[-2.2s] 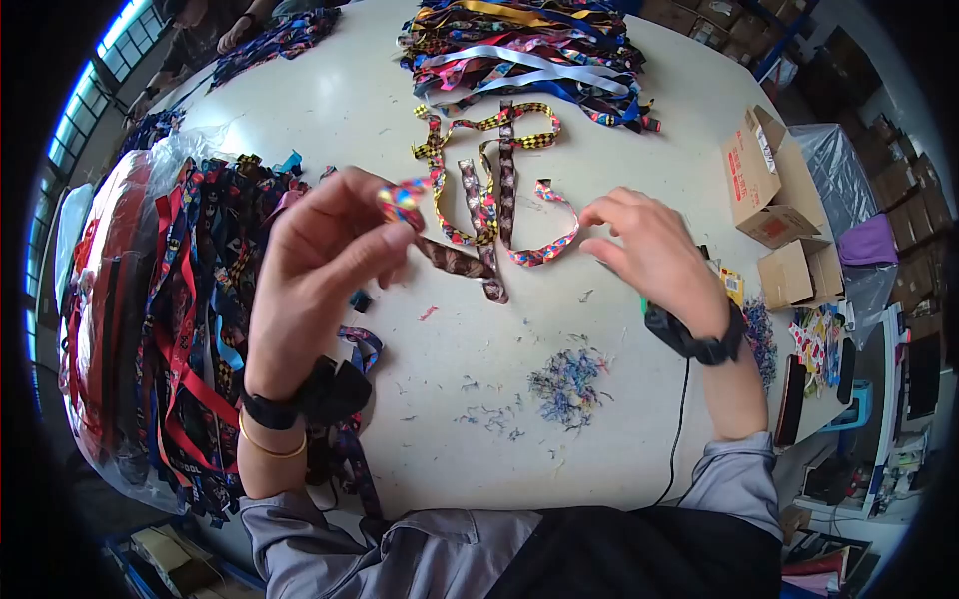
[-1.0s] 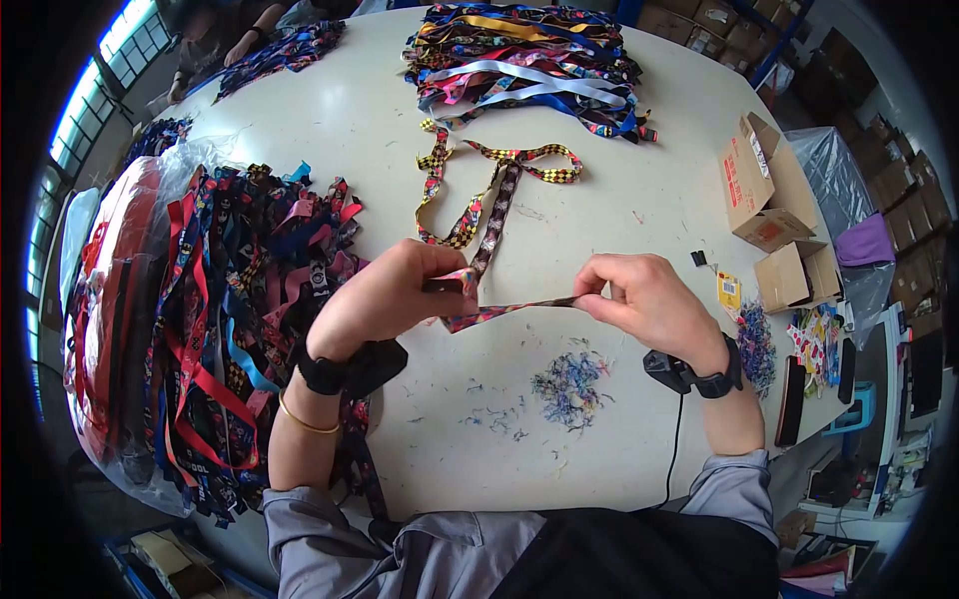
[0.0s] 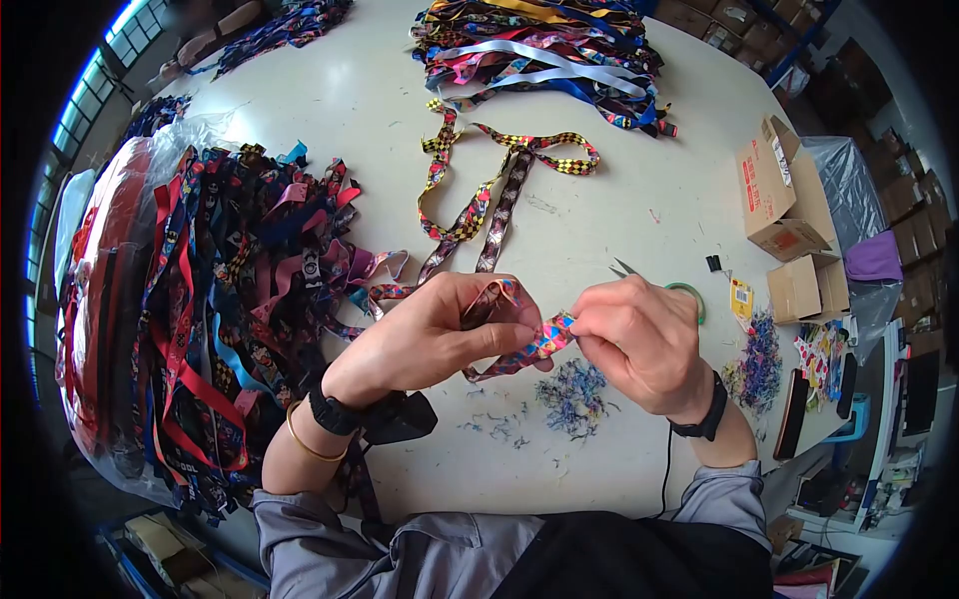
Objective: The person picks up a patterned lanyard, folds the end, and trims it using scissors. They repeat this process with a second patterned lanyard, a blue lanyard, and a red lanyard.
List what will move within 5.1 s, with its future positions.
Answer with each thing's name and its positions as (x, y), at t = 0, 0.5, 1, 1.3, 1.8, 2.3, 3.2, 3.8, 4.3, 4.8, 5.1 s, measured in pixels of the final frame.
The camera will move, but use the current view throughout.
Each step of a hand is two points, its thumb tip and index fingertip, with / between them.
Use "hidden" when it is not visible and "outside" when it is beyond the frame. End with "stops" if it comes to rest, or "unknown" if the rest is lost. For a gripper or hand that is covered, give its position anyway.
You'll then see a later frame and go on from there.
multicolored lanyard with brown patterned reverse: (506, 314) (517, 323) (520, 342) (520, 340) (520, 342) (521, 342) (514, 330) (515, 327) (513, 316) (520, 335) (513, 317)
left hand: (538, 330)/(540, 339) (548, 343)/(541, 342) (538, 358)/(537, 350) (540, 354)/(543, 343) (544, 355)/(537, 348) (543, 355)/(536, 352) (518, 354)/(529, 337) (519, 353)/(534, 335) (532, 316)/(537, 310) (526, 358)/(536, 344) (524, 326)/(533, 322)
right hand: (583, 330)/(589, 323) (573, 346)/(579, 337) (551, 349)/(570, 336) (561, 329)/(573, 326) (576, 331)/(603, 320) (565, 342)/(572, 332) (577, 312)/(588, 306) (566, 325)/(560, 293) (571, 318)/(585, 272) (562, 327)/(572, 316) (570, 349)/(578, 332)

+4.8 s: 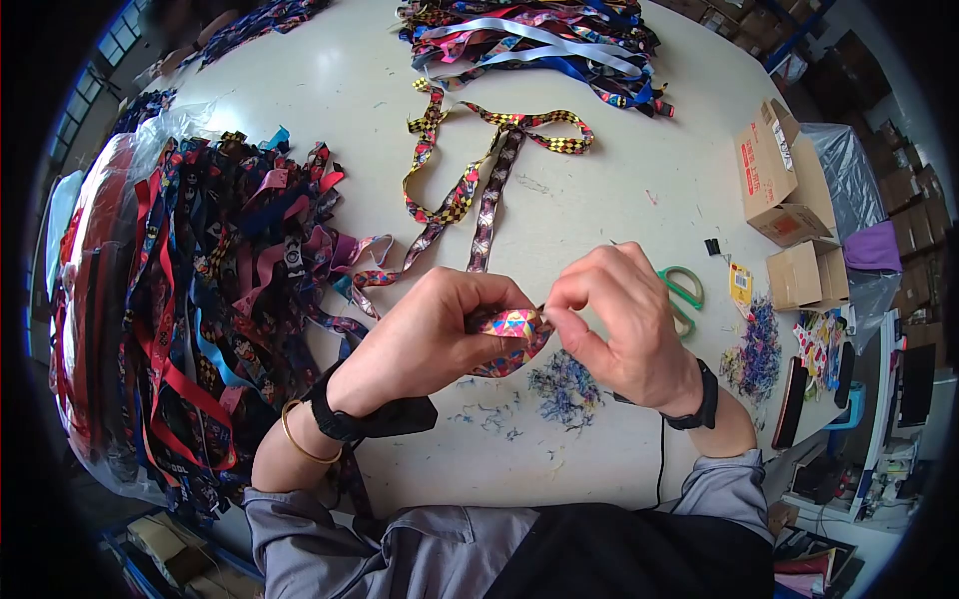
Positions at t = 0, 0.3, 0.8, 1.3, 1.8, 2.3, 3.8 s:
multicolored lanyard with brown patterned reverse: (509, 323) (503, 304) (507, 308) (507, 309) (507, 311) (533, 320) hidden
left hand: (517, 348)/(528, 332) (515, 313)/(524, 309) (517, 331)/(531, 318) (523, 321)/(534, 320) (523, 324)/(531, 327) (559, 353)/(546, 281) unknown
right hand: (555, 314)/(566, 303) (564, 338)/(573, 320) (551, 321)/(559, 313) (555, 332)/(541, 263) (561, 335)/(566, 319) (559, 310)/(550, 286) unknown

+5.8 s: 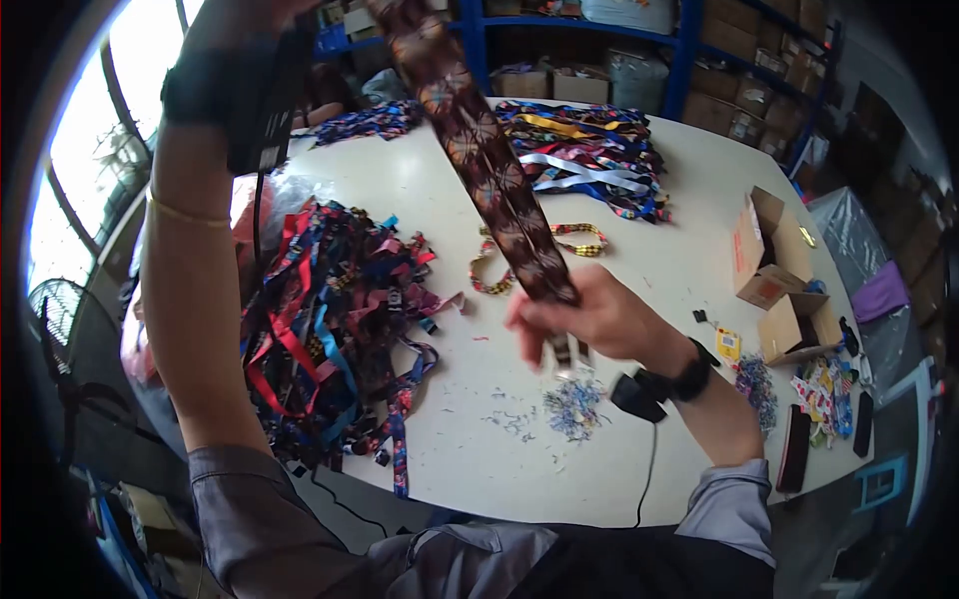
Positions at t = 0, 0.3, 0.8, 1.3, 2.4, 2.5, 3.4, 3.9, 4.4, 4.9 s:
multicolored lanyard with brown patterned reverse: hidden (592, 277) (630, 365) (606, 354) (645, 319) (645, 312) (631, 249) (625, 142) (622, 158) (655, 164)

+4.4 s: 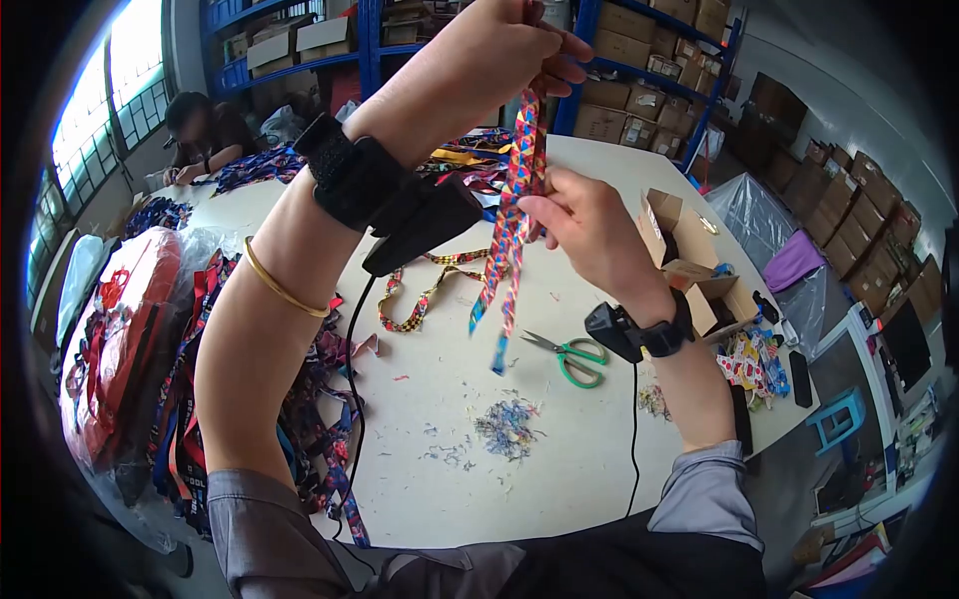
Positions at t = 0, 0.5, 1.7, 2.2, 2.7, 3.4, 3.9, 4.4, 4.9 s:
multicolored lanyard with brown patterned reverse: (520, 187) (553, 189) hidden (229, 269) (80, 413) (192, 327) stops
yellow and black checkered lanyard: (437, 277) (437, 277) (437, 277) (437, 277) (437, 277) (437, 277) (467, 271) (434, 287) (440, 286)
right hand: (523, 202)/(528, 205) (571, 202)/(569, 176) unknown

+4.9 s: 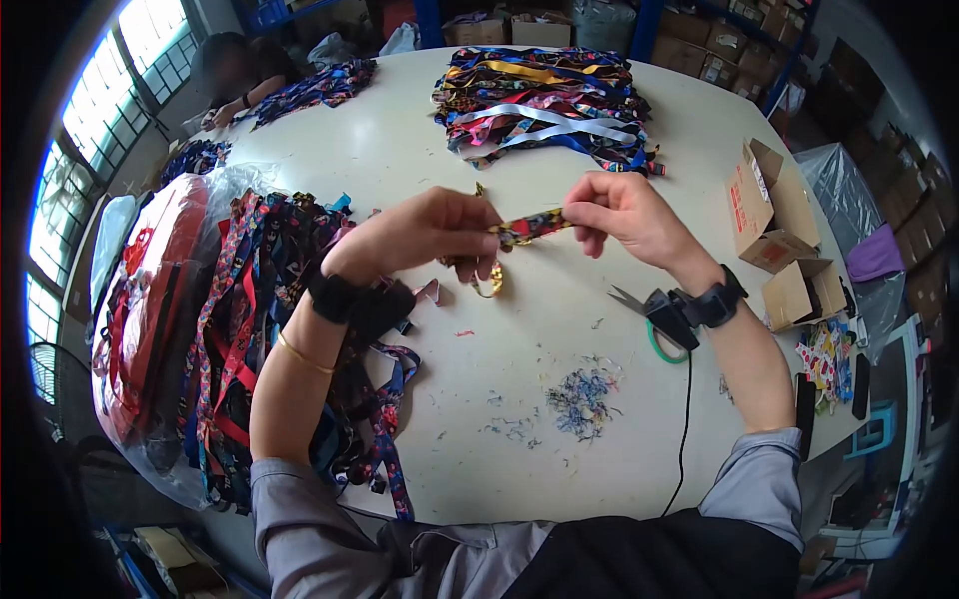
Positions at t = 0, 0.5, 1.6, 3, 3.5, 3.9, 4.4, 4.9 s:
yellow and black checkered lanyard: (521, 231) (554, 280) (532, 298) (525, 265) (553, 270) (533, 250) (539, 253) (547, 244)
green-handled scissors: (650, 314) (650, 314) (652, 311) (580, 223) (610, 169) (591, 320) (584, 327) (581, 324)
left hand: (496, 241)/(502, 248) (506, 319)/(513, 323) (486, 292)/(498, 257) (494, 277)/(520, 287) (498, 290)/(498, 305) (490, 266)/(520, 277) (494, 269)/(528, 279) (522, 292)/(543, 298)
right hand: (566, 210)/(567, 219) (587, 244)/(591, 252) (669, 332)/(677, 316) (570, 253)/(565, 237) (613, 199)/(624, 181) (652, 334)/(579, 361) (653, 321)/(574, 379) (649, 320)/(565, 373)

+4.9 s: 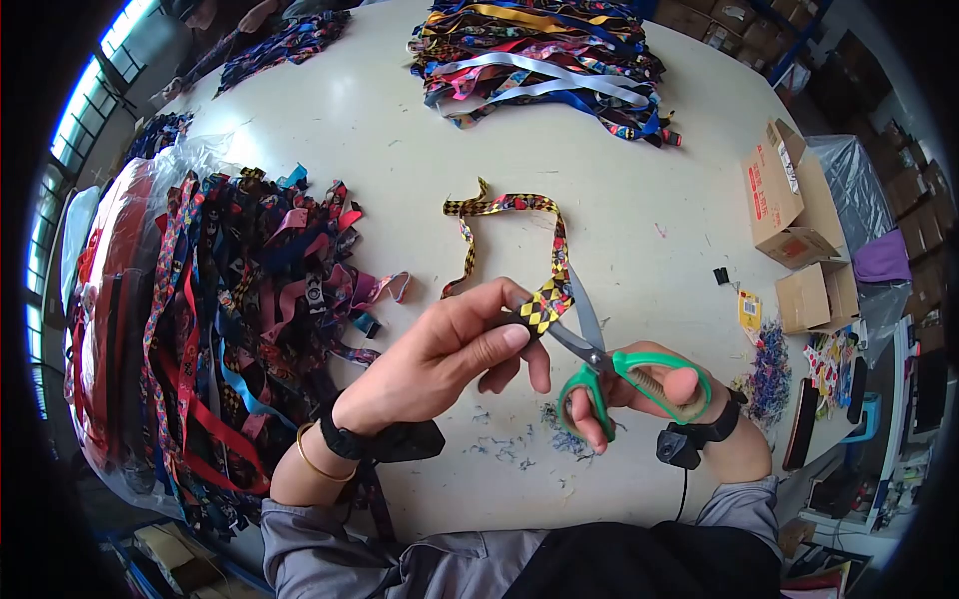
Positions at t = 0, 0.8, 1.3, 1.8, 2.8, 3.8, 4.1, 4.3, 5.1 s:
yellow and black checkered lanyard: (554, 240) (558, 232) (566, 229) (571, 233) (566, 248) (541, 248) (552, 253) (553, 255) (565, 260)
green-handled scissors: (601, 362) (587, 370) (601, 385) (600, 386) (622, 198) (591, 366) (593, 361) (591, 349) (590, 372)
left hand: (523, 322)/(549, 324) (556, 352)/(554, 404) (570, 380)/(539, 419) (585, 384)/(572, 431) (521, 330)/(519, 340) (461, 252)/(483, 233) (484, 277)/(502, 250) (514, 300)/(529, 281) (558, 354)/(537, 387)
right hand: (699, 379)/(572, 413) (696, 383)/(545, 398) (729, 382)/(575, 447) (718, 398)/(560, 426) (604, 246)/(618, 225) (692, 405)/(571, 422) (695, 398)/(571, 416) (682, 399)/(560, 403) (716, 367)/(552, 444)

